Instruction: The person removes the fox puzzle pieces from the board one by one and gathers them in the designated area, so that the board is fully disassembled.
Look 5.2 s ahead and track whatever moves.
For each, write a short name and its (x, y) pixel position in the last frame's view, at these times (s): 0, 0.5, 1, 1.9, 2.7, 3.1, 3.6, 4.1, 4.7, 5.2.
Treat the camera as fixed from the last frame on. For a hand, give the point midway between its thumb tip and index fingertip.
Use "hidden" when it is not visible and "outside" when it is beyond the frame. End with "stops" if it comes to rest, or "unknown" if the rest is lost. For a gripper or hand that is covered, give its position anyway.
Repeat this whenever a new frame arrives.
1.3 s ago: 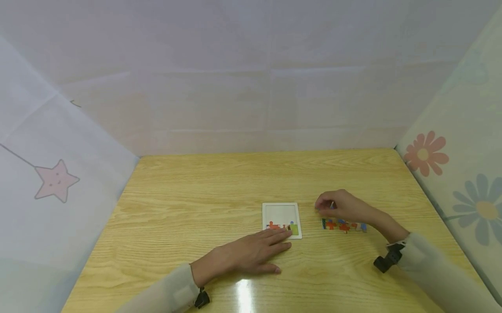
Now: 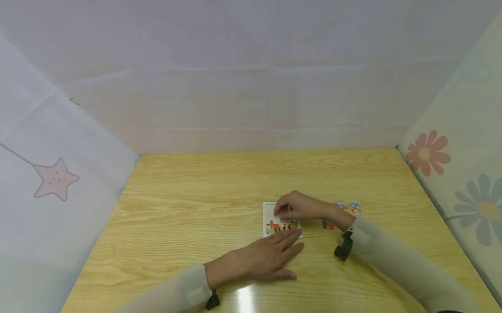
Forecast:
orange and green corner puzzle piece: (271, 228) (271, 228) (272, 229) (272, 228) (273, 222) (280, 218) (292, 218) (306, 222) (320, 229) (329, 235)
right hand: (268, 217) (264, 221) (263, 222) (263, 223) (264, 216) (270, 212) (282, 213) (295, 216) (311, 224) (320, 231)

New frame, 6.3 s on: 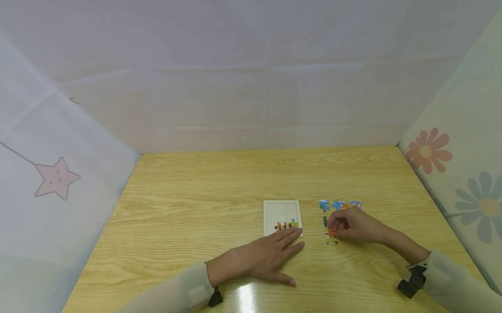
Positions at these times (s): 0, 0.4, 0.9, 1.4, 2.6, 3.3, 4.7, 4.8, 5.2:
puzzle piece with dark fox legs: (283, 226) (283, 226) (283, 226) (283, 226) (283, 227) (284, 227) (298, 221) (301, 221) (315, 224)
right hand: (322, 233) (313, 226) (292, 218) (281, 214) (271, 223) (271, 223) (287, 215) (291, 215) (305, 219)

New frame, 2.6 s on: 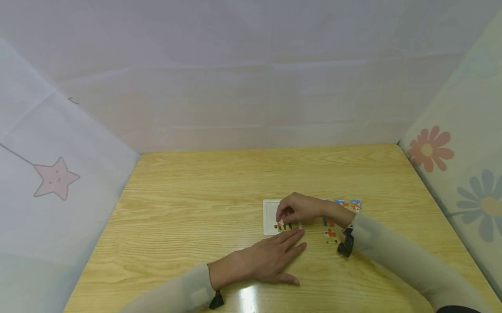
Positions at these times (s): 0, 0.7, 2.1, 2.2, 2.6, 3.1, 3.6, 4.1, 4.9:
puzzle piece with dark fox legs: (283, 226) (284, 226) (298, 220) (301, 221) (315, 223) (331, 227) (342, 231) (347, 236) (348, 238)
right hand: (271, 222) (271, 222) (287, 214) (291, 215) (305, 218) (320, 222) (331, 227) (337, 232) (337, 235)

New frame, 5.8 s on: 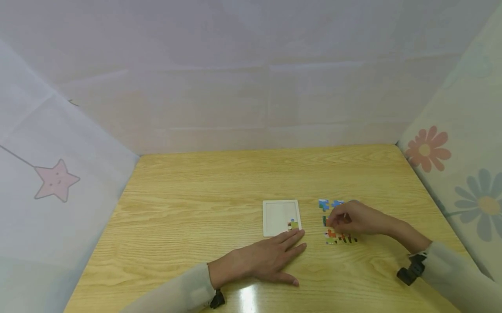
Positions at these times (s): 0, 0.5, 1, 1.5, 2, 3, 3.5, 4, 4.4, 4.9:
green corner puzzle piece with blue tab: (294, 225) (294, 225) (294, 225) (294, 224) (293, 225) (294, 225) (294, 226) (294, 226) (296, 224) (309, 222)
right hand: (322, 228) (298, 218) (285, 218) (284, 221) (283, 222) (284, 221) (284, 222) (284, 222) (286, 218) (299, 216)

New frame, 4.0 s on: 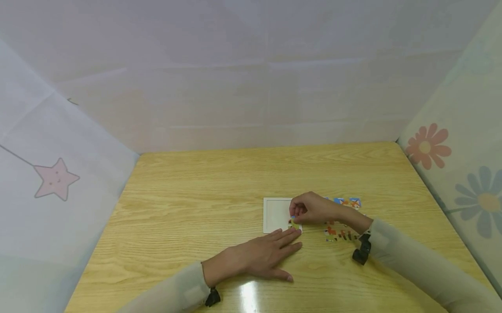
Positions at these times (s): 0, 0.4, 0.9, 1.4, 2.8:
green corner puzzle piece with blue tab: (294, 223) (296, 222) (309, 220) (330, 222) (368, 235)
right hand: (284, 220) (286, 216) (298, 214) (319, 219) (356, 228)

